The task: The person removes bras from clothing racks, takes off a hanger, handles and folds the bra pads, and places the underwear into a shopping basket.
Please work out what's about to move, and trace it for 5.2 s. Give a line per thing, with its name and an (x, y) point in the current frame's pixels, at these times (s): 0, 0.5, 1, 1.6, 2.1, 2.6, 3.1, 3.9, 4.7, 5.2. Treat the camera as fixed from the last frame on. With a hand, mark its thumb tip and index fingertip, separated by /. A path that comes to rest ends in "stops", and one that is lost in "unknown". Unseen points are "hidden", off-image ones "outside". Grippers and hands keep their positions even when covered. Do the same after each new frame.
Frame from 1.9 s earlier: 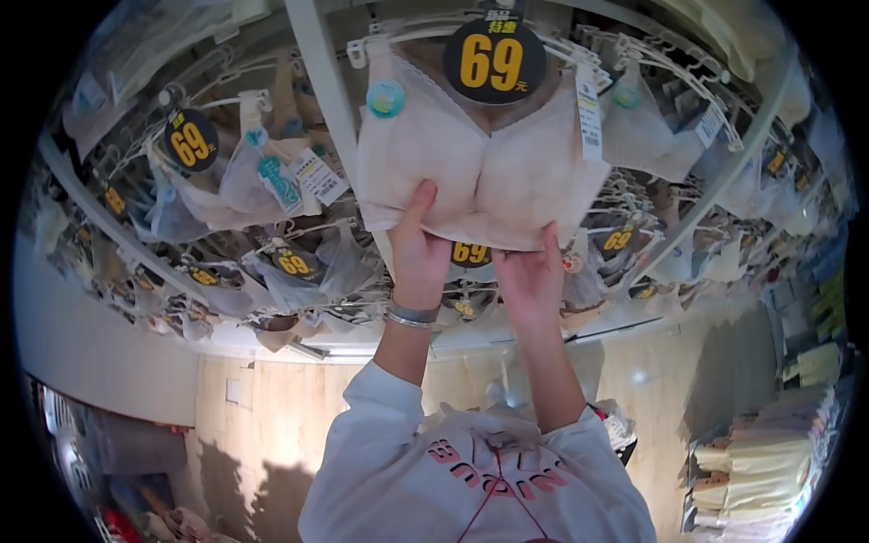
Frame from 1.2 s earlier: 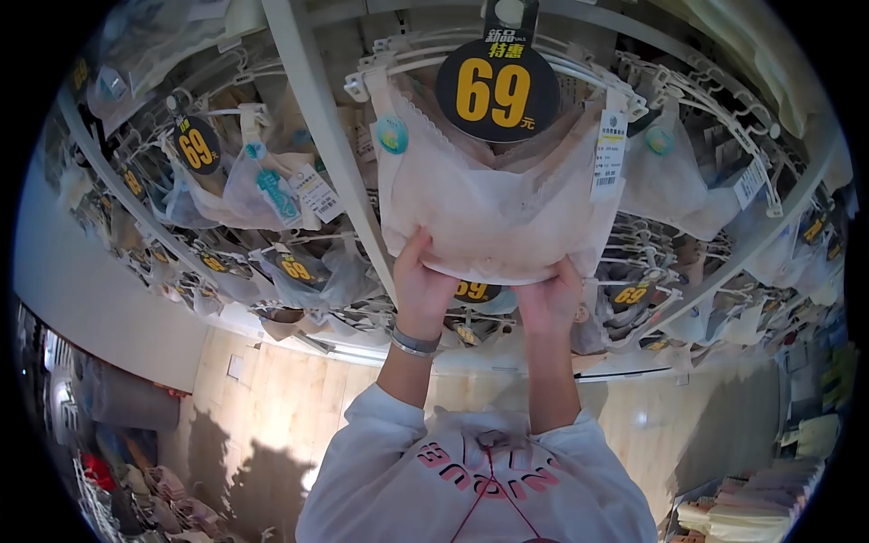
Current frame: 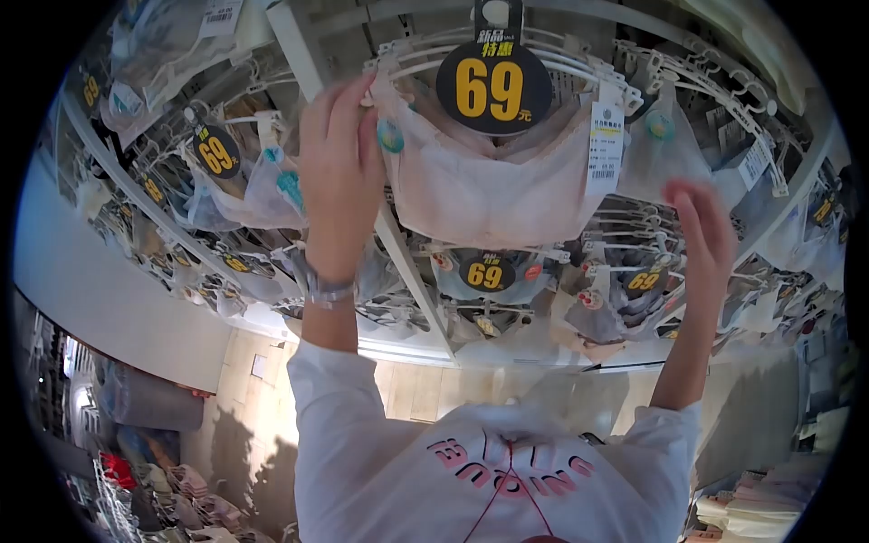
pale pink padded bra: (492, 197) (492, 197) (486, 202) (494, 205) (481, 199) (477, 210) (497, 232) (525, 270) (607, 329) (615, 346)
left hand: (367, 114)/(373, 85) (385, 90)/(397, 66) (391, 88)/(394, 67) (412, 86)/(414, 65) (386, 96)/(386, 81) (399, 85)/(390, 65) (408, 144)/(416, 139) (455, 294)/(462, 292) (398, 96)/(389, 54) (409, 57)/(408, 26)
right hand: (682, 199)/(675, 183) (636, 110)/(632, 84) (615, 91)/(609, 80) (589, 76)/(591, 72) (590, 84)/(588, 62) (592, 95)/(586, 75) (585, 117)/(585, 101) (587, 207)/(591, 198) (715, 312)/(722, 299) (701, 337)/(711, 326)

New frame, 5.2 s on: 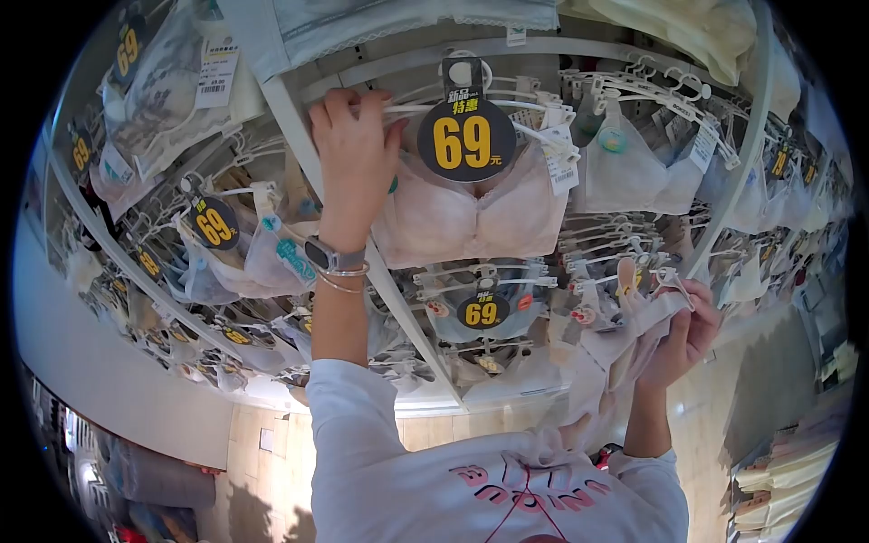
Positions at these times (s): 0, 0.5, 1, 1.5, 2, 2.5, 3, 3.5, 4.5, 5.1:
pale pink padded bra: (614, 346) (608, 358) (620, 354) (601, 373) (560, 356) (570, 389) (568, 396) (588, 377) (595, 382) (591, 393)
left hand: (390, 122)/(387, 94) (395, 163)/(390, 130) (571, 350)/(580, 343) (569, 391)/(589, 365) (549, 353)/(552, 345) (568, 386)/(572, 379) (559, 390)/(565, 369) (582, 385)/(581, 366) (587, 390)/(582, 357) (575, 382)/(574, 364)
right hand: (686, 309)/(693, 298) (674, 314)/(681, 305) (699, 306)/(693, 296) (673, 314)/(668, 296) (592, 356)/(613, 337) (608, 388)/(611, 378) (604, 386)/(605, 379) (607, 386)/(607, 378) (610, 388)/(599, 380) (586, 394)/(595, 385)

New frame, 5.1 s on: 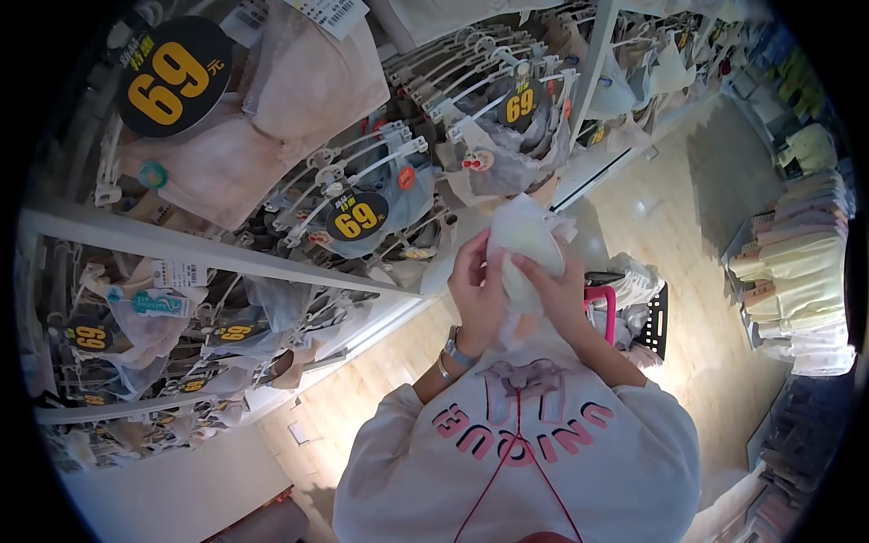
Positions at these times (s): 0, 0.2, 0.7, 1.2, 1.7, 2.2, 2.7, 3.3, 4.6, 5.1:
pale pink padded bra: (525, 255) (523, 257) (523, 260) (528, 267) (527, 266) (523, 249) (502, 256) (490, 241) (534, 237) (512, 257)
left hand: (499, 251)/(488, 229) (488, 248)/(485, 231) (485, 245)/(482, 231) (498, 252)/(494, 238) (501, 250)/(494, 230) (542, 270)/(506, 220) (474, 233)/(484, 233) (450, 228)/(451, 215) (539, 294)/(544, 272) (478, 254)/(498, 233)
right hand: (520, 259)/(526, 243) (525, 260)/(530, 246) (528, 250)/(534, 230) (528, 255)/(531, 239) (541, 245)/(529, 245) (551, 239)/(517, 247) (516, 258)/(507, 234) (537, 273)/(540, 276) (524, 314)/(511, 287) (548, 296)/(568, 228)

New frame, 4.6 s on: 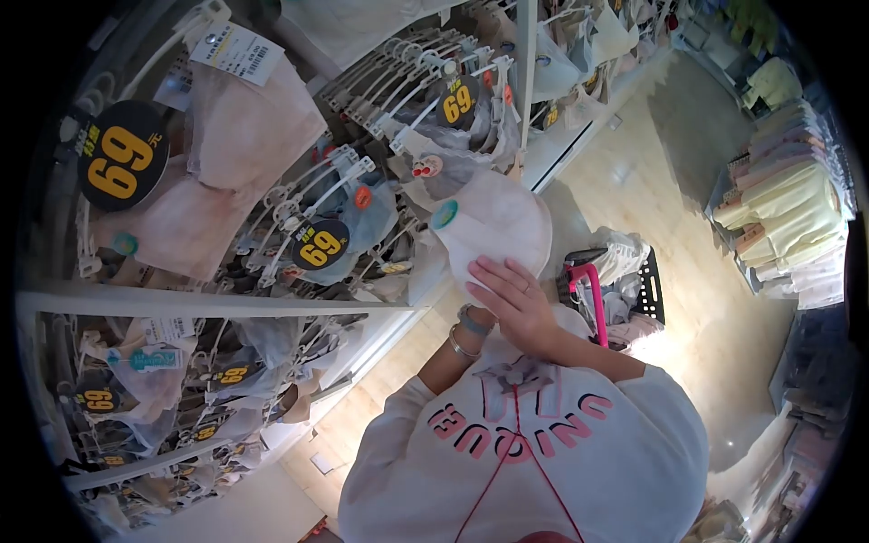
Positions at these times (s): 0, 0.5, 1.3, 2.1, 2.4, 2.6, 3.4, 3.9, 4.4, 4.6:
pale pink padded bra: (494, 231) (472, 255) (456, 244) (492, 248) (465, 254) (461, 259) (492, 281) (468, 273) (484, 254) (527, 228)
left hand: (514, 285)/(516, 263) (442, 258)/(458, 234) (399, 262)/(419, 235) (437, 264)/(462, 240) (433, 273)/(455, 248) (444, 280)/(454, 257) (470, 283)/(477, 259) (476, 280)/(458, 250) (466, 252)/(470, 237) (493, 271)/(490, 248)
right hand: (493, 309)/(473, 286) (511, 287)/(519, 215) (527, 260)/(542, 227) (547, 240)/(573, 215) (513, 323)/(510, 285) (533, 275)/(527, 266) (519, 235)/(532, 258) (496, 293)/(486, 257) (502, 249)/(507, 235) (540, 224)/(546, 215)

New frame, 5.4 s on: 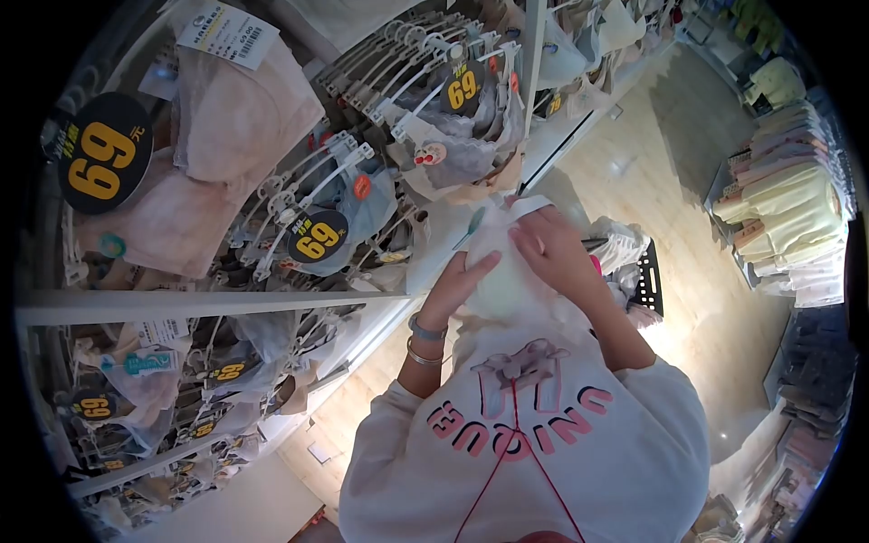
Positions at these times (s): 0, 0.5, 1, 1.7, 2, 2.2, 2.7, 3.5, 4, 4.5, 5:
pale pink padded bra: (500, 261) (481, 246) (481, 260) (494, 256) (492, 256) (498, 254) (496, 250) (515, 240) (501, 236) (498, 239) (494, 241)
left hand: (490, 251)/(491, 248) (453, 234)/(476, 236) (477, 248)/(486, 263) (485, 244)/(488, 250) (485, 241)/(489, 248) (479, 239)/(486, 249) (470, 235)/(455, 229) (506, 248)/(500, 223) (490, 244)/(493, 232) (463, 244)/(461, 243) (419, 246)/(426, 238)
right hand: (520, 234)/(518, 217) (508, 251)/(516, 225) (506, 267)/(495, 244) (521, 257)/(517, 246) (519, 239)/(519, 233) (526, 230)/(518, 229) (525, 226)/(512, 227) (524, 241)/(515, 238) (526, 236)/(516, 235) (529, 237)/(521, 236) (535, 232)/(526, 231)

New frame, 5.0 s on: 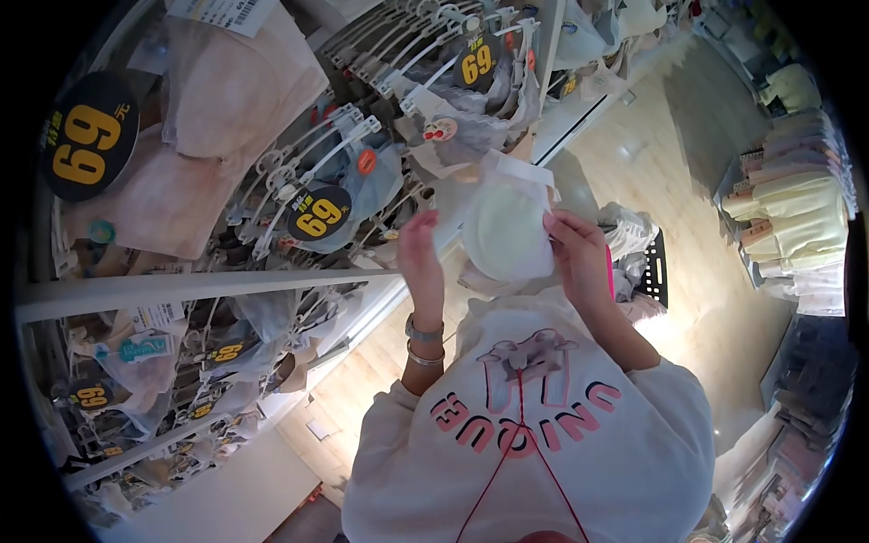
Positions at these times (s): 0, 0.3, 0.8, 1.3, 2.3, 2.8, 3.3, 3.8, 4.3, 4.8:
pale pink padded bra: (506, 224) (509, 233) (469, 232) (492, 246) (489, 231) (487, 237) (499, 221) (486, 252) (522, 247) (509, 264)
left hand: (427, 225)/(434, 217) (484, 233)/(492, 234) (444, 239)/(461, 242) (489, 257)/(497, 252) (465, 241)/(479, 244) (492, 240)/(486, 229) (486, 243)/(471, 244) (538, 295)/(544, 281) (495, 283)/(469, 255) (496, 323)/(496, 291)
right hand: (551, 217)/(541, 215) (554, 221)/(543, 218) (513, 239)/(520, 220) (511, 243)/(504, 244) (525, 217)/(511, 223) (503, 235)/(508, 236) (529, 227)/(529, 211) (529, 257)/(508, 248) (564, 217)/(524, 208) (536, 232)/(502, 234)

